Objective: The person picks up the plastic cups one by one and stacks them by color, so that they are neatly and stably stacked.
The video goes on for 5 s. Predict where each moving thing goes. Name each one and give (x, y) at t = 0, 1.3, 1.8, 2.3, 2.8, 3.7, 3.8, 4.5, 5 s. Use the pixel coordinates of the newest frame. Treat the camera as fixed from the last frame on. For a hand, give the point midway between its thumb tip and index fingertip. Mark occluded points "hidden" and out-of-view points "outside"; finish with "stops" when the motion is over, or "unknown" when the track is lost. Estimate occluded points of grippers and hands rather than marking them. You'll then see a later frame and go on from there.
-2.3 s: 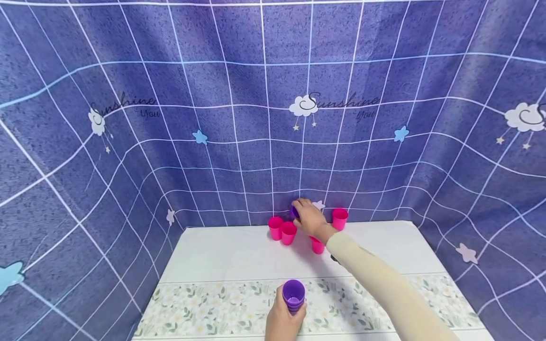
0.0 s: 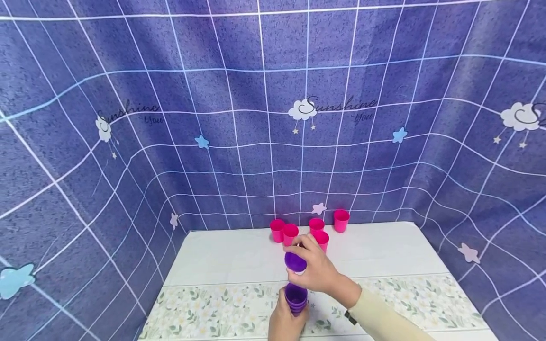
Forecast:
stack of purple cups: (296, 300) (295, 303) (295, 303) (296, 301) (295, 301) (268, 299) (264, 298) (258, 300) (260, 301)
purple cup: (296, 263) (296, 292) (295, 291) (297, 291) (295, 288) (267, 286) (263, 285) (256, 287) (257, 288)
left hand: (293, 296) (291, 299) (290, 297) (291, 296) (291, 293) (265, 292) (261, 292) (256, 293) (253, 304)
right hand: (280, 260) (281, 291) (280, 290) (281, 287) (297, 288) (317, 251) (316, 247) (310, 238) (312, 238)

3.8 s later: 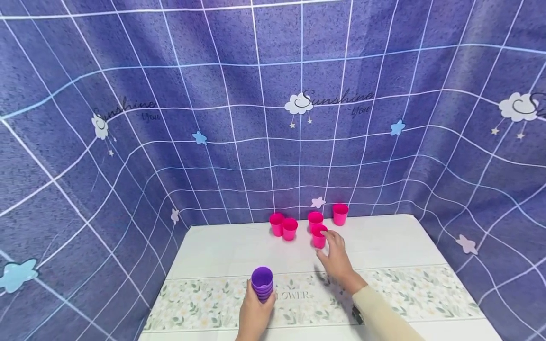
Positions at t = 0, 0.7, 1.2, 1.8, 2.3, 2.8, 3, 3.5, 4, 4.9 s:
pink cup: (319, 237) (317, 234) (317, 235) (320, 244) (318, 258) (313, 276) (311, 280) (309, 288) (307, 293) (310, 295)
left hand: (260, 285) (256, 286) (252, 296) (261, 316) (277, 316) (292, 309) (295, 306) (303, 293) stops
right hand: (314, 241) (308, 232) (311, 232) (312, 241) (309, 252) (303, 269) (299, 275) (296, 284) (294, 286) (287, 243)

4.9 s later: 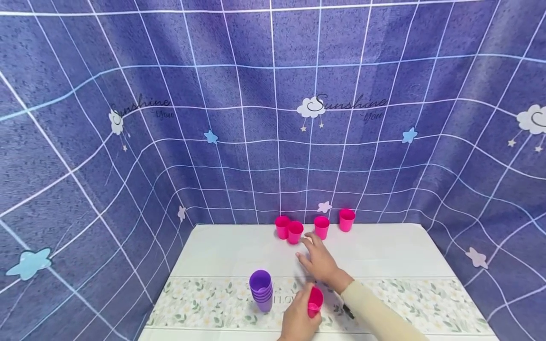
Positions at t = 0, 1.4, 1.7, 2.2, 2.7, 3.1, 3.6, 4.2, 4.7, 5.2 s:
pink cup: (294, 232) (304, 242) (308, 255) (314, 261) (318, 273) (316, 288) (312, 297) stops
right hand: (292, 246) (297, 249) (299, 253) (304, 255) (310, 261) (305, 280) (296, 299) (298, 281) (309, 243) (312, 228)

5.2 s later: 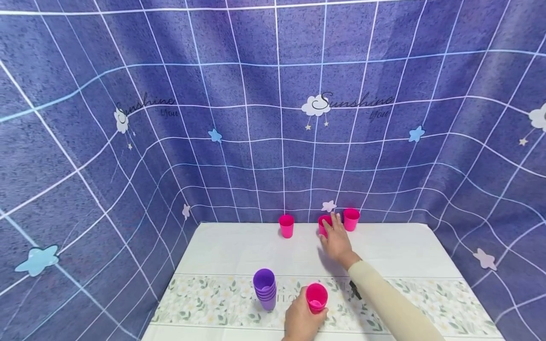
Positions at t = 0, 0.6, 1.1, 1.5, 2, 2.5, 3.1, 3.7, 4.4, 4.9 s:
pink cup: (324, 224) (328, 237) (329, 241) (327, 255) (327, 270) (321, 282) (315, 294) stops
right hand: (316, 228) (326, 239) (326, 236) (328, 244) (324, 255) (316, 268) (303, 294) (303, 288) (314, 267) (334, 233)

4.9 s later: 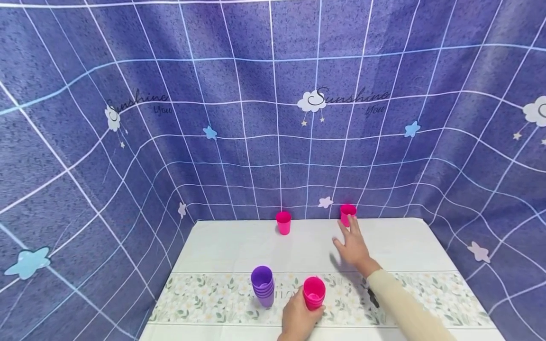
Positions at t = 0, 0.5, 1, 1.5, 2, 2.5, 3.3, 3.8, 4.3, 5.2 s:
pink cup: (348, 214) (348, 214) (348, 214) (346, 224) (342, 232) (338, 237) (326, 260) (318, 273) (316, 285) (314, 290)
right hand: (331, 229) (337, 222) (342, 220) (338, 228) (332, 230) (326, 233) (318, 243) (309, 260) (301, 278) (299, 285)

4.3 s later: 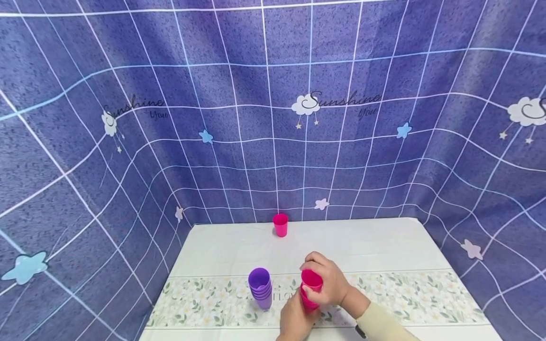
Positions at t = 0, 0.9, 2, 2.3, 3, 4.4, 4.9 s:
pink cup: (281, 225) (281, 225) (281, 225) (281, 225) (281, 225) (293, 234) (311, 245)
right hand: (297, 279) (296, 286) (300, 254) (294, 244) (280, 232) (289, 231) (300, 238)

